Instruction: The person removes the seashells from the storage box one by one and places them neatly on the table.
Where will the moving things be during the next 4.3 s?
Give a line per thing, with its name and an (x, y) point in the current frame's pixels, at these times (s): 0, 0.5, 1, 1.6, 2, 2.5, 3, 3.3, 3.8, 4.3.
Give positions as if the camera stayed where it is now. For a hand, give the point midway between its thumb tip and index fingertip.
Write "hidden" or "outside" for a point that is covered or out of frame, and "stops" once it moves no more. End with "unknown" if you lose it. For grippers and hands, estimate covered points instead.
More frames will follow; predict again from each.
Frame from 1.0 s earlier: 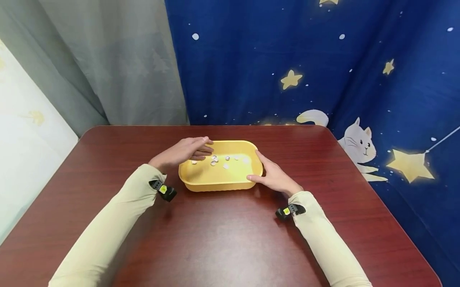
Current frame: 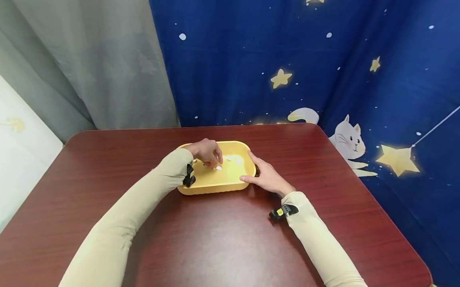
large white seashell: (218, 168) (219, 169) (216, 166) (212, 162) (208, 159) (192, 176) (185, 202) (186, 212) stops
left hand: (212, 165) (213, 169) (212, 171) (212, 163) (205, 157) (188, 175) (180, 200) (178, 209) (179, 207) (181, 172)

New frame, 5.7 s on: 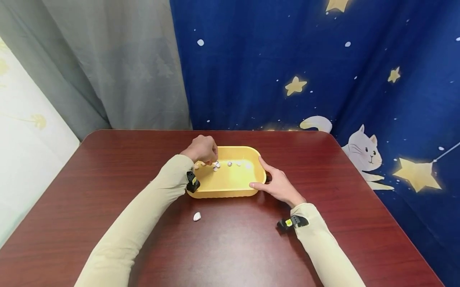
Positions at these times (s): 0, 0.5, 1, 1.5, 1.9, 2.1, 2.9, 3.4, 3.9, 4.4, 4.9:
small grayish seashell: (215, 169) (215, 169) (213, 168) (210, 167) (207, 167) (200, 175) (186, 218) (194, 228) (206, 220) (207, 214) (205, 213)
left hand: (209, 161) (209, 167) (210, 174) (209, 169) (202, 167) (195, 175) (180, 218) (184, 228) (199, 219) (201, 213) (197, 187)

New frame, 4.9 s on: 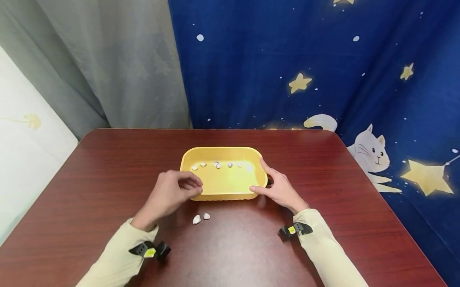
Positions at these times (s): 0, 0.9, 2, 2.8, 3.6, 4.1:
small white seashell: (194, 167) hidden hidden (201, 175) (215, 213) (217, 213)
left hand: (197, 190) (195, 162) (197, 164) (195, 177) (209, 214) (208, 211)

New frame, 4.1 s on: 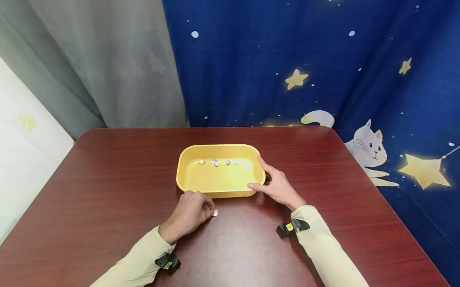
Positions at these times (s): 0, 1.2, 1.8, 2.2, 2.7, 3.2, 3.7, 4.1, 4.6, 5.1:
cream seashell: (201, 162) (201, 162) (201, 162) (201, 162) (203, 163) (204, 164) (204, 161) (205, 187) (211, 208) (219, 211)
left hand: (207, 212) (197, 161) (195, 159) (194, 158) (196, 161) (198, 161) (198, 160) (197, 187) (202, 207) (210, 209)

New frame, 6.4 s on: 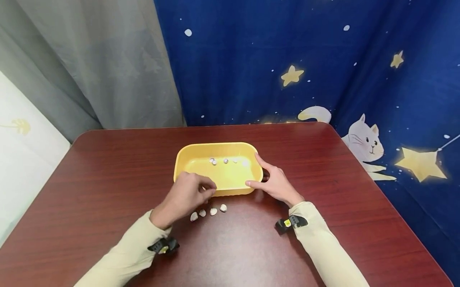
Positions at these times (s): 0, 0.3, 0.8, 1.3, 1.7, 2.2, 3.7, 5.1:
white and purple seashell: (214, 163) (214, 163) (214, 163) (214, 163) (214, 163) (215, 164) (228, 189) (230, 206)
left hand: (211, 192) (203, 170) (204, 157) (206, 156) (206, 157) (208, 163) (224, 188) (223, 206)

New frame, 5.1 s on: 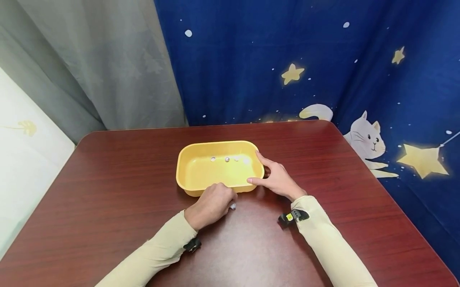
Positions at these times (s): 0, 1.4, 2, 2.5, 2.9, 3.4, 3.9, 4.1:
small pale lilac seashell: (213, 159) (213, 159) (214, 159) (216, 160) (213, 154) (202, 176) (196, 213) (196, 219)
left hand: (225, 206) (212, 155) (209, 156) (208, 158) (209, 156) (196, 177) (189, 211) (189, 219)

